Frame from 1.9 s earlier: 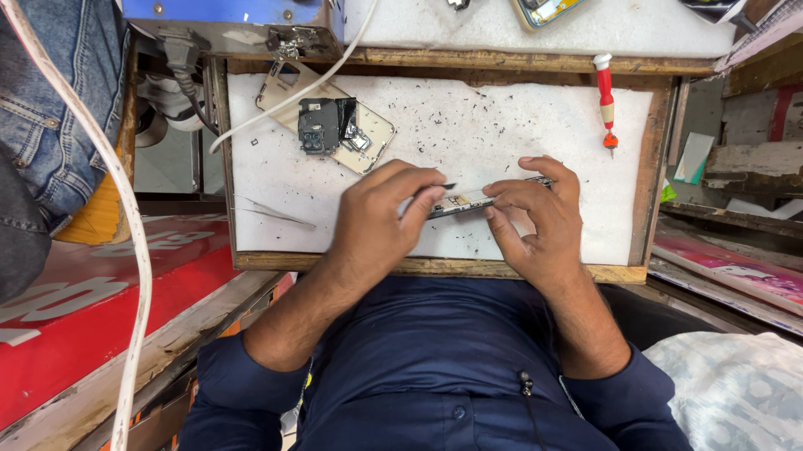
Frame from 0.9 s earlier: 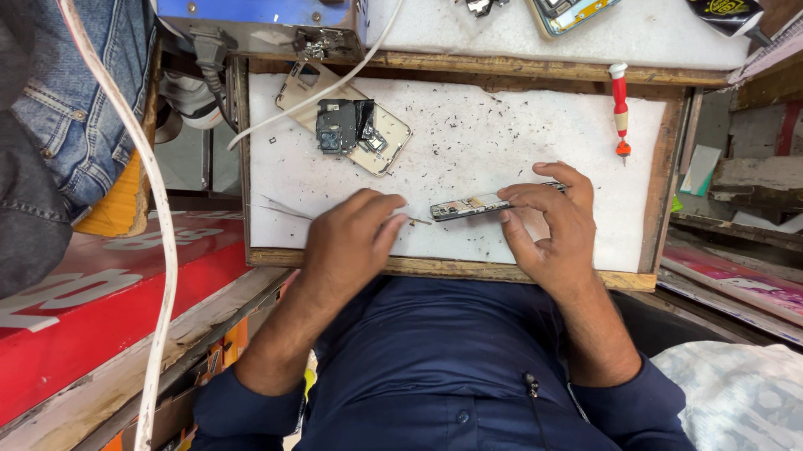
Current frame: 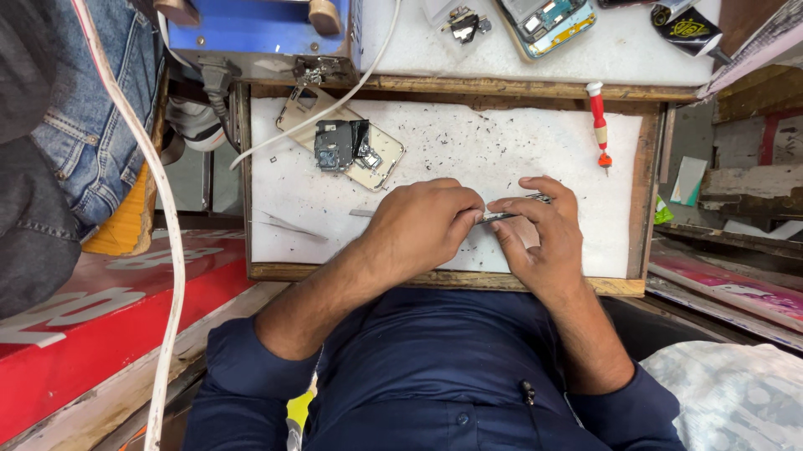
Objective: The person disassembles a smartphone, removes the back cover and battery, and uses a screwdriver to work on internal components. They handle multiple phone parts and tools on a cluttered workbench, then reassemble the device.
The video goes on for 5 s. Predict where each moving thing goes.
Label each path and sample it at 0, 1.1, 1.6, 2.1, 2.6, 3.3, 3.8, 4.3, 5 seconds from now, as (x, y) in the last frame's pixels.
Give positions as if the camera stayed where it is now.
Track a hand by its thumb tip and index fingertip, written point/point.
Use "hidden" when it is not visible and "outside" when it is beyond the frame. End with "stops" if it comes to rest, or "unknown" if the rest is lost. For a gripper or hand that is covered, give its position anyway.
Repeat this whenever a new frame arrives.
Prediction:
left hand: (476, 217)/(476, 211) (480, 211)/(472, 210) (478, 204)/(474, 202) (477, 212)/(472, 209) (471, 211)/(471, 207) (452, 212)/(474, 206) (455, 213)/(479, 204) (471, 209)/(480, 200) (347, 206)/(345, 189)

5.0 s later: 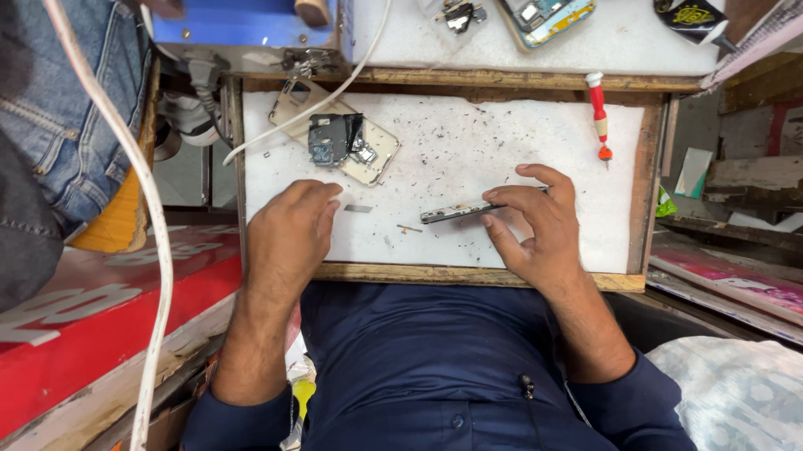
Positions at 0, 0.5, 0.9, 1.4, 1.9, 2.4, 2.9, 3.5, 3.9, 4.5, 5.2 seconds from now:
thin metal blade: (358, 208) (365, 210) hidden hidden hidden hidden hidden (464, 208) stops
left hand: (342, 202)/(341, 185) (364, 212)/(360, 205) (432, 216)/(427, 208) (443, 213)/(446, 202) (455, 220)/(460, 209) (454, 219)/(459, 208) (454, 229)/(460, 225) (449, 210)/(453, 202) stops
right hand: (486, 215)/(493, 200) (481, 216)/(490, 202) (479, 216)/(488, 204) (477, 226)/(483, 209) stops

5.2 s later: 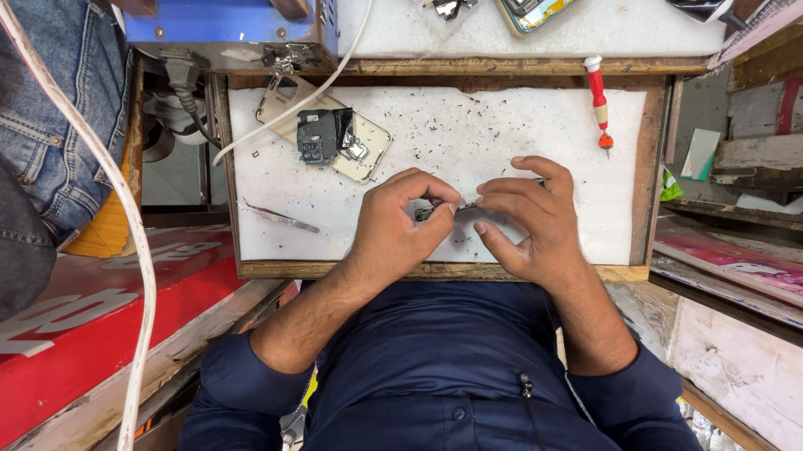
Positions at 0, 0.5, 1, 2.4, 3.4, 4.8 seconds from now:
left hand: (448, 207)/(451, 202) (455, 209)/(459, 202) (451, 207)/(457, 200) (459, 201)/(465, 188) (457, 200)/(462, 187) (457, 195)/(469, 188)

